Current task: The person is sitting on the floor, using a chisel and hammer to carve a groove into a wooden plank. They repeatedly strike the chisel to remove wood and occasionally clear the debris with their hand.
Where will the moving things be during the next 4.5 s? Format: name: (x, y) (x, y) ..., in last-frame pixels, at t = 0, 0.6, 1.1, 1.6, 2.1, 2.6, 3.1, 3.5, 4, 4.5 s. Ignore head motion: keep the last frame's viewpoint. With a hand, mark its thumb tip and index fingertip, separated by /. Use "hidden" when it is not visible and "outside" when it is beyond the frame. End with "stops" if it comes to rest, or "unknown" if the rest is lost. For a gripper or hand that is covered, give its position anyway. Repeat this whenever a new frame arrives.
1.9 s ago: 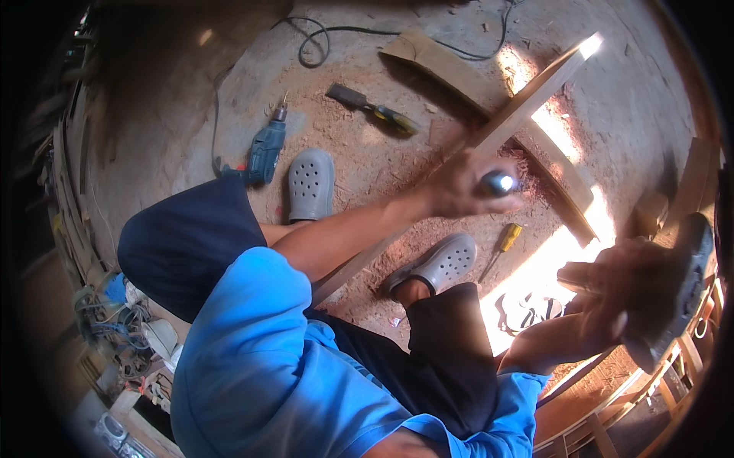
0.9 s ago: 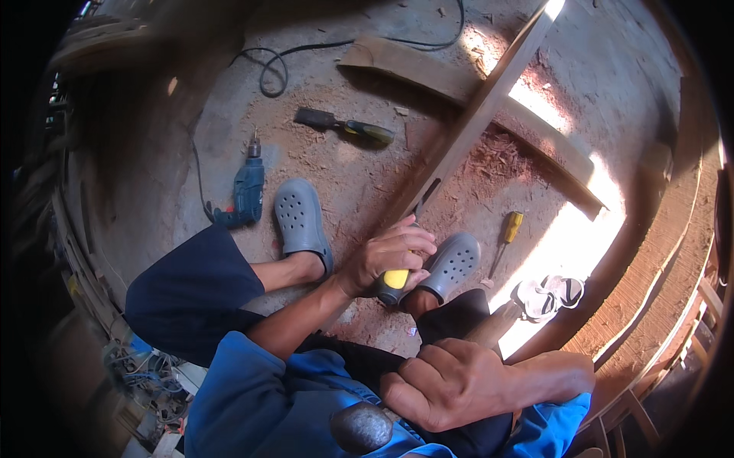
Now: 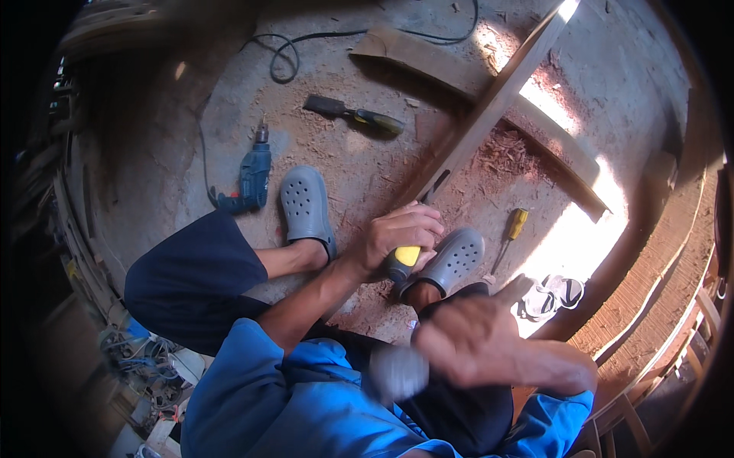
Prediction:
steel hammer with wooden handle: (408, 366) (422, 272) (409, 282) (382, 413) (391, 373) (402, 364) (397, 310) (381, 360) (410, 270) (477, 255)
narrow chisel with black and yellow handle: (408, 247) (399, 244) (417, 220) (409, 249) (414, 246) (402, 252) (409, 240) (395, 260) (378, 257) (303, 194)
left hand: (428, 258)/(427, 245) (423, 261)/(424, 249) (420, 258)/(420, 250) (423, 259)/(421, 249) (427, 254)/(427, 244) (415, 260)/(415, 250) (436, 246)/(427, 237) (416, 267)/(417, 261) (410, 256)/(414, 245) (350, 193)/(337, 182)
right hand: (433, 343)/(437, 337) (441, 279)/(449, 268) (431, 294)/(433, 282) (416, 379)/(412, 369) (425, 359)/(423, 347) (432, 355)/(432, 345) (423, 308)/(422, 295) (405, 344)/(412, 336) (438, 274)/(441, 266) (472, 274)/(478, 259)

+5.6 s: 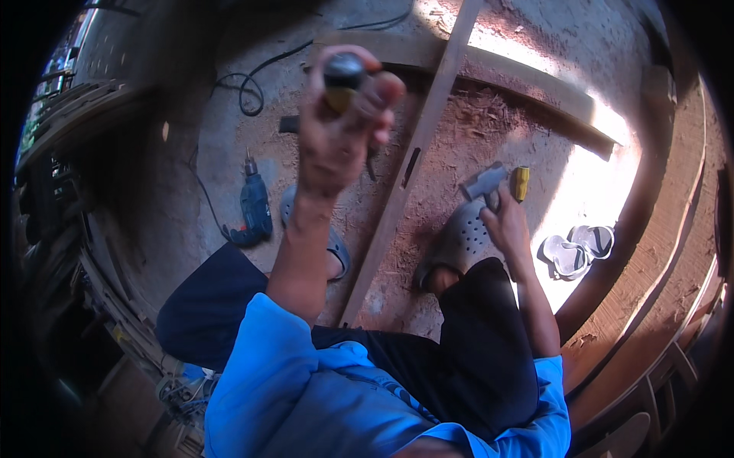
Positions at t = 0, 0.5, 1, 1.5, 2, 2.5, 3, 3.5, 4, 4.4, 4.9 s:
steel hammer with wooden handle: (486, 187) (477, 150) (477, 150) (501, 190) (520, 368) (511, 202) (469, 185) (437, 230) (510, 197) (497, 187) (624, 232)
narrow chisel with black and yellow handle: (346, 97) (378, 197) stops
wide chisel with worn dark yellow handle: (291, 125) (326, 119) (294, 122) (360, 162) (412, 204) (436, 110) (428, 155) (416, 208) (313, 83) (324, 157) (394, 165)
left hand: (394, 86)/(379, 69) (347, 129)/(336, 108) (288, 80)/(280, 77) (395, 162)/(378, 160) (446, 205)/(431, 203) (475, 132)/(449, 129) (468, 164)/(453, 155) (452, 204)/(443, 189) (365, 71)/(339, 64) (383, 140)/(363, 141) (449, 163)/(423, 155)
right hand: (484, 208)/(494, 195) (478, 169)/(486, 157) (475, 167)/(486, 157) (484, 215)/(487, 202) (464, 321)/(476, 296) (481, 225)/(496, 192) (471, 217)/(482, 178) (455, 242)/(460, 202) (503, 220)/(506, 213) (491, 210)/(495, 199) (525, 203)/(545, 175)

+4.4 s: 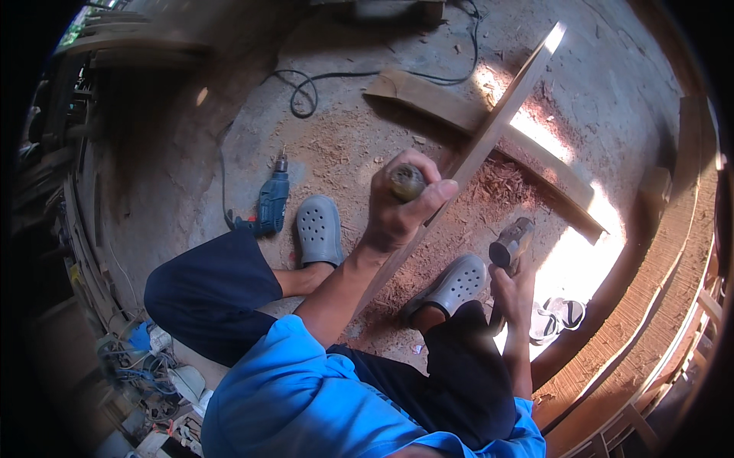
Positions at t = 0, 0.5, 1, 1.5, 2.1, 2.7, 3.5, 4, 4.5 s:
steel hammer with wooden handle: (512, 246) (658, 308) (557, 281) (524, 278) (516, 208) (502, 201) stops
narrow chisel with black and yellow handle: (398, 233) (398, 233) (398, 233) (398, 233) (398, 233) (443, 227) (522, 236) (508, 206) (465, 200)
wide chisel with worn dark yellow handle: (406, 184) (446, 209) hidden hidden (370, 140) (361, 151) stops
left hand: (449, 186)/(431, 183) (481, 219)/(464, 207) (471, 190)/(473, 182) (475, 217)/(469, 204) (396, 152)/(401, 131) (396, 208)/(391, 205) (415, 259)/(400, 228) (414, 261)/(399, 228) (414, 224)/(408, 195)
right hand: (494, 266)/(498, 258) (540, 257)/(557, 240) (475, 233)/(483, 211) (483, 250)/(486, 224) (490, 209)/(497, 201) (458, 237)/(460, 221) (568, 232)/(557, 214) (560, 183)/(548, 185) (447, 185)/(449, 190)

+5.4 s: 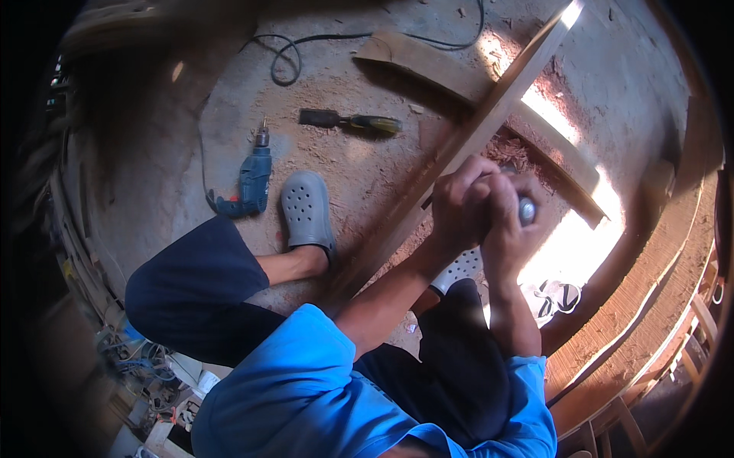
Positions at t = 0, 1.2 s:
narrow chisel with black and yellow handle: (493, 204) (477, 201)
right hand: (488, 180)/(487, 194) (493, 159)/(492, 178)

